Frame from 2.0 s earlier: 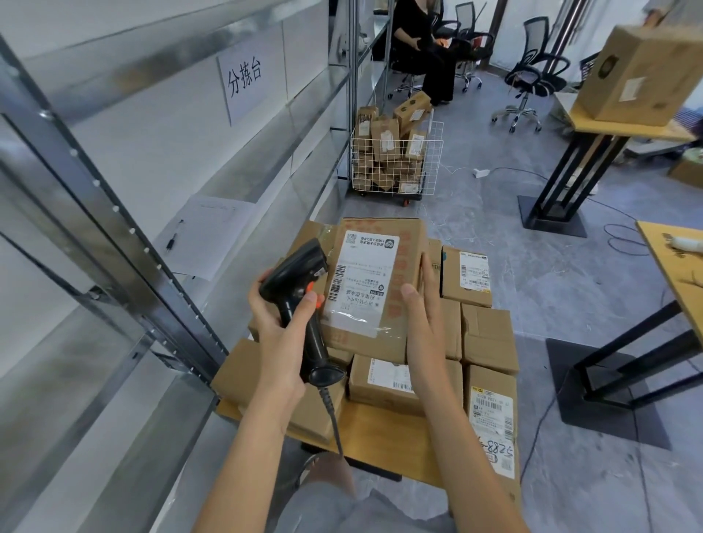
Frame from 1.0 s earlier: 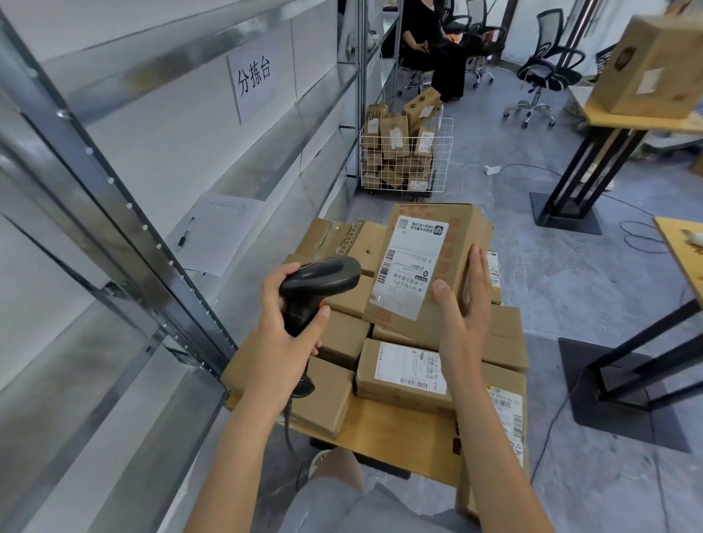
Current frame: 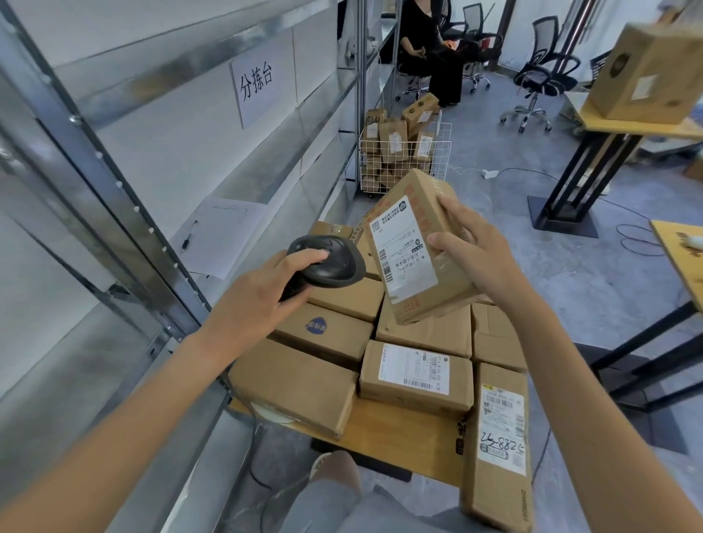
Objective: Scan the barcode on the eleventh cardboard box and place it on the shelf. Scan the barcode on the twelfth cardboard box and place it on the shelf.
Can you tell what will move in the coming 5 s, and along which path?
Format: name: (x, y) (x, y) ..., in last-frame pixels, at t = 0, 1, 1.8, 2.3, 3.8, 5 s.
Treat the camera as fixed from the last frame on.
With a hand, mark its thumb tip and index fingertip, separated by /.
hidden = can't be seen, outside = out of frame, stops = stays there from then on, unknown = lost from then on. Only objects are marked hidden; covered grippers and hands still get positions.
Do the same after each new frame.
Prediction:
black handheld barcode scanner: (323, 266) (324, 278) (204, 282) outside hidden (141, 402)
cardboard box with red print and white label: (423, 247) (416, 257) (328, 245) outside outside hidden
left hand: (309, 293)/(321, 251) (307, 304)/(325, 263) (225, 307)/(188, 256) outside unknown
right hand: (431, 233)/(440, 190) (418, 241)/(429, 200) (349, 226)/(347, 188) outside outside (273, 408)/(276, 365)

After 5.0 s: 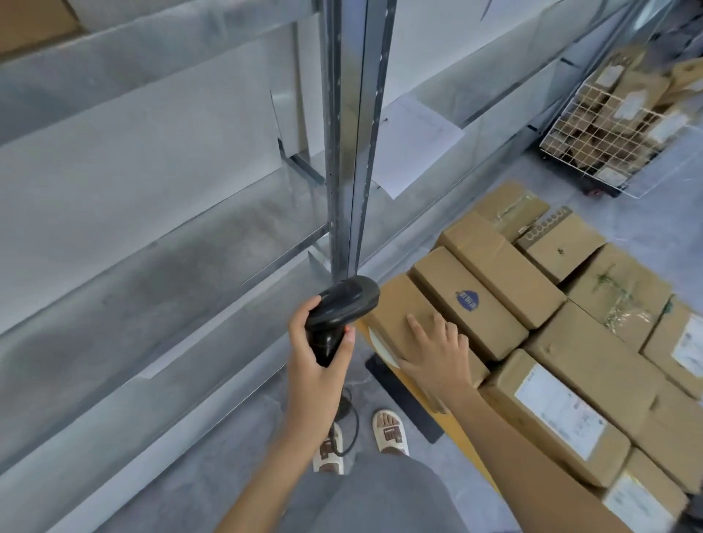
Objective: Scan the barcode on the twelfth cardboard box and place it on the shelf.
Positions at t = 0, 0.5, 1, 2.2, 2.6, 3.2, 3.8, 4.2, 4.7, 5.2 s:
black handheld barcode scanner: (335, 316) (319, 374) (127, 517) outside outside outside outside outside (22, 516) outside
cardboard box marked 7022: (415, 327) (416, 336) (271, 379) (10, 457) (69, 372) (93, 359) (102, 355) (129, 356) (268, 287) (290, 141)
left hand: (353, 329)/(322, 296) (336, 373)/(299, 359) (159, 480)/(63, 508) outside outside outside outside outside (78, 466)/outside unknown
right hand: (396, 353)/(412, 314) (397, 362)/(409, 315) (272, 390)/(268, 333) (52, 484)/(26, 377) (70, 451)/(56, 333) (84, 443)/(77, 338) (94, 438)/(85, 332) (125, 428)/(127, 319) (299, 312)/(304, 254) (355, 164)/(345, 91)

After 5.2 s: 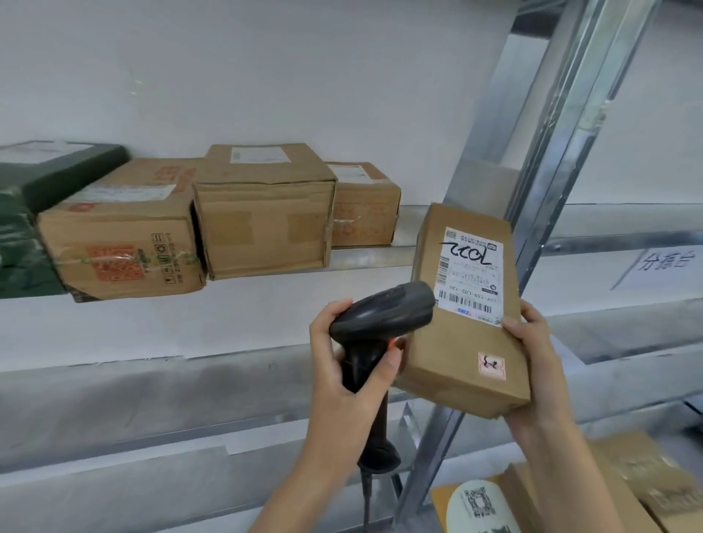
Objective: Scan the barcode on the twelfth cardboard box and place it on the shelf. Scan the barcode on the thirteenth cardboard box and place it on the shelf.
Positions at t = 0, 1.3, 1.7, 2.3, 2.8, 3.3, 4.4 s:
black handheld barcode scanner: (371, 349) (345, 264) (462, 324) (527, 440) (490, 457) (476, 460) (422, 446)
cardboard box marked 7022: (464, 310) (435, 214) (439, 236) stops
long cardboard box with blue logo, marked 7786: (525, 497) (525, 497) (525, 497) (525, 497) (525, 497) (617, 466) (527, 392)
left hand: (401, 354)/(362, 306) (371, 260)/(329, 218) (480, 331)/(459, 286) (539, 449)/(537, 405) (503, 468)/(489, 425) (489, 472)/(472, 429) (441, 443)/(413, 411)
right hand: (503, 324)/(501, 298) (454, 236)/(503, 209) (537, 337)/(577, 313) outside/(585, 522) outside/(573, 528) outside/(561, 516) (481, 468)/(480, 456)

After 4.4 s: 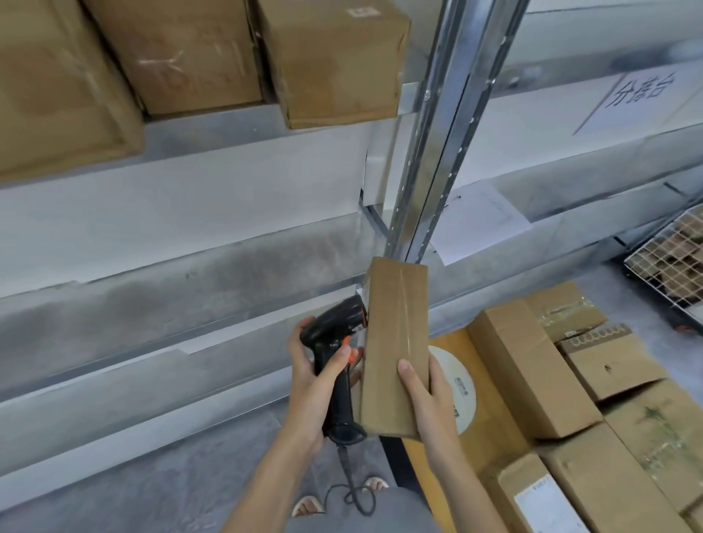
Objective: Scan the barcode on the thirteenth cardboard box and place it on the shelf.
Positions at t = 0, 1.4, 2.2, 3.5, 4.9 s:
black handheld barcode scanner: (333, 354) (252, 331) (286, 337) (257, 298) (264, 340)
long cardboard box with blue logo, marked 7786: (394, 346) (368, 296) (390, 291) (394, 277) (404, 276)
left hand: (353, 349)/(325, 317) (274, 326)/(229, 293) (303, 348)/(273, 303) (267, 321)/(244, 271) (282, 356)/(249, 309)
right hand: (399, 361)/(404, 344) (352, 335)/(395, 274) (365, 334)/(409, 275) (392, 288)/(399, 225) (366, 332)/(422, 276)

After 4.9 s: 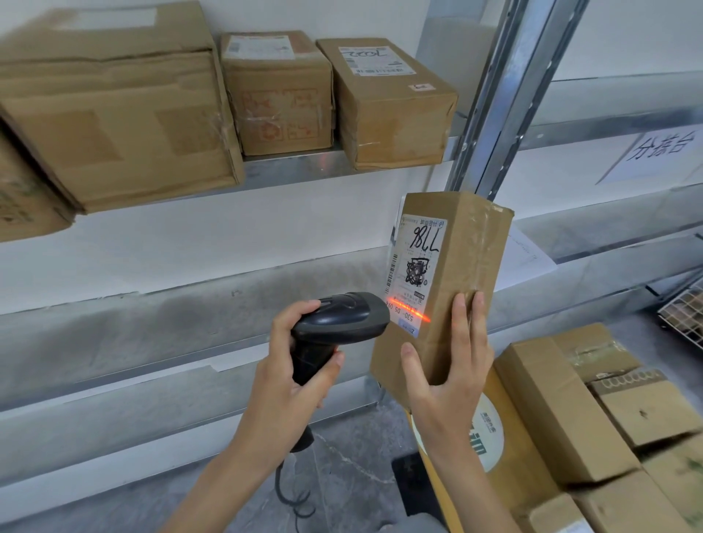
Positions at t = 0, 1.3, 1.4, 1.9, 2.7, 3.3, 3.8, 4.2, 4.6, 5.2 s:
black handheld barcode scanner: (327, 339) (213, 366) (212, 368) (198, 381) (203, 395) outside hidden hidden hidden hidden
long cardboard box with blue logo, marked 7786: (442, 299) (351, 331) (351, 332) (348, 334) (334, 366) (119, 507) outside outside outside outside
left hand: (338, 356)/(322, 309) (193, 398)/(204, 353) (195, 396)/(202, 356) (182, 411)/(190, 367) (228, 391)/(177, 370) outside unknown
right hand: (410, 343)/(461, 295) (337, 376)/(340, 300) (336, 377)/(339, 301) (330, 382)/(336, 306) (319, 388)/(327, 335) outside/(7, 530) unknown

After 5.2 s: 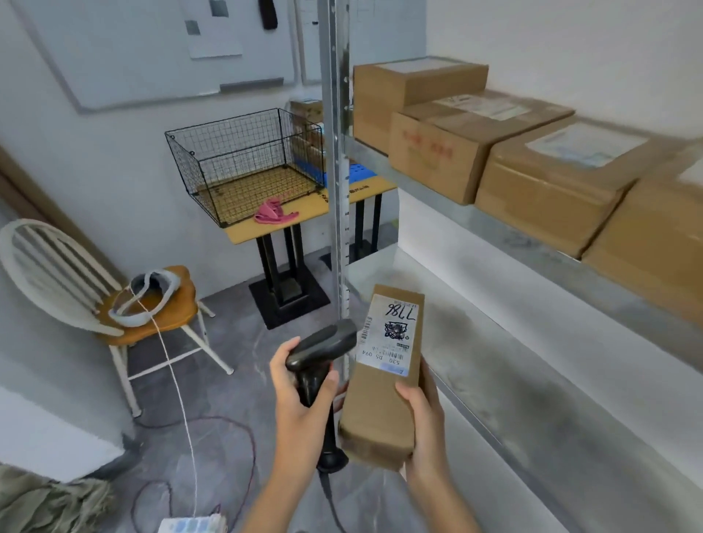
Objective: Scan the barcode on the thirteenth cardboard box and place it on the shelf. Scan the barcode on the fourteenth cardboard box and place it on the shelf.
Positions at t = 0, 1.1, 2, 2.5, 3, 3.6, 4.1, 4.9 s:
black handheld barcode scanner: (319, 371) (322, 254) (353, 267) outside hidden hidden hidden hidden
long cardboard box with blue logo, marked 7786: (383, 374) (390, 292) (391, 277) (391, 277) hidden hidden hidden hidden
left hand: (330, 374)/(305, 341) (332, 261)/(320, 238) (357, 279)/(353, 252) outside/(646, 529) unknown
right hand: (392, 386)/(405, 352) (374, 266)/(389, 267) (406, 297)/(428, 301) outside unknown

